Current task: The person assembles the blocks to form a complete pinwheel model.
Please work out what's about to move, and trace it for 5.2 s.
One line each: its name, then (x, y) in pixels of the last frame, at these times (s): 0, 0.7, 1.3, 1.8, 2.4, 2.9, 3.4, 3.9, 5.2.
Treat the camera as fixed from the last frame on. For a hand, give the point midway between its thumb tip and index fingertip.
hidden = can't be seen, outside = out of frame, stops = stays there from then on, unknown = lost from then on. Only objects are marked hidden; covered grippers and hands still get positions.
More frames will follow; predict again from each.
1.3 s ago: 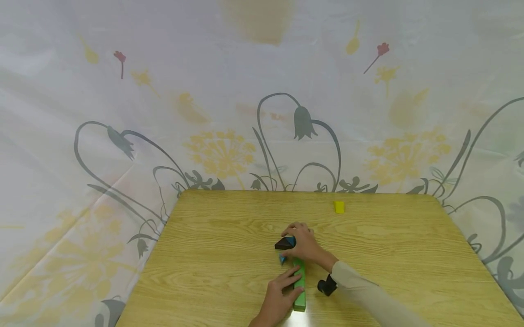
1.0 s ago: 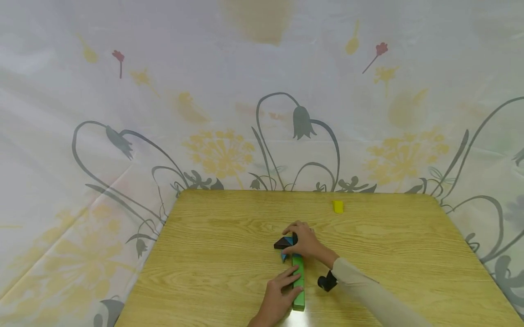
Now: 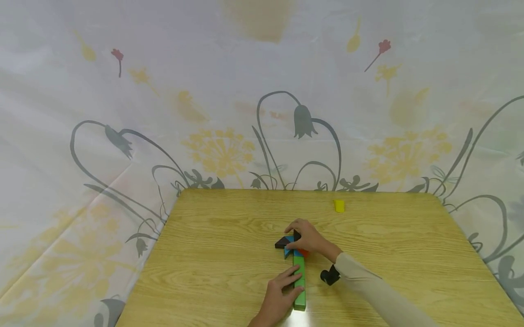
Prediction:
yellow triangular block: (340, 205) (340, 205) (340, 205) (340, 205) (339, 204) (339, 204) (338, 210) (338, 212) (322, 215)
right hand: (287, 239) (288, 236) (310, 218) (328, 208) (338, 203) (339, 203) (337, 209) (336, 210) (324, 214)

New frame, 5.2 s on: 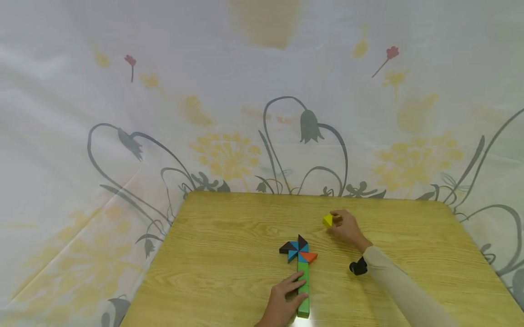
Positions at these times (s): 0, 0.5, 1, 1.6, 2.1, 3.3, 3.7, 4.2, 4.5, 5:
yellow triangular block: (327, 221) (327, 221) (328, 222) (328, 225) (326, 229) (312, 238) (309, 241) (303, 245) (300, 249) (294, 255)
right hand: (330, 219) (330, 220) (330, 222) (330, 225) (328, 228) (316, 237) (312, 240) (307, 244) (303, 247) (298, 254)

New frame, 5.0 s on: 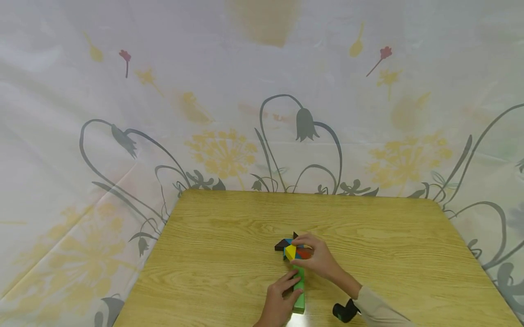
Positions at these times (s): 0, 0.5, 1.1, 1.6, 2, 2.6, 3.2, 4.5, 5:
yellow triangular block: (290, 252) (286, 258) (283, 261) (282, 264) (281, 266) (280, 270) (283, 267) (288, 260) (288, 260)
right hand: (293, 251) (288, 256) (285, 261) (282, 265) (282, 267) (283, 267) (285, 256) (290, 246) (292, 245)

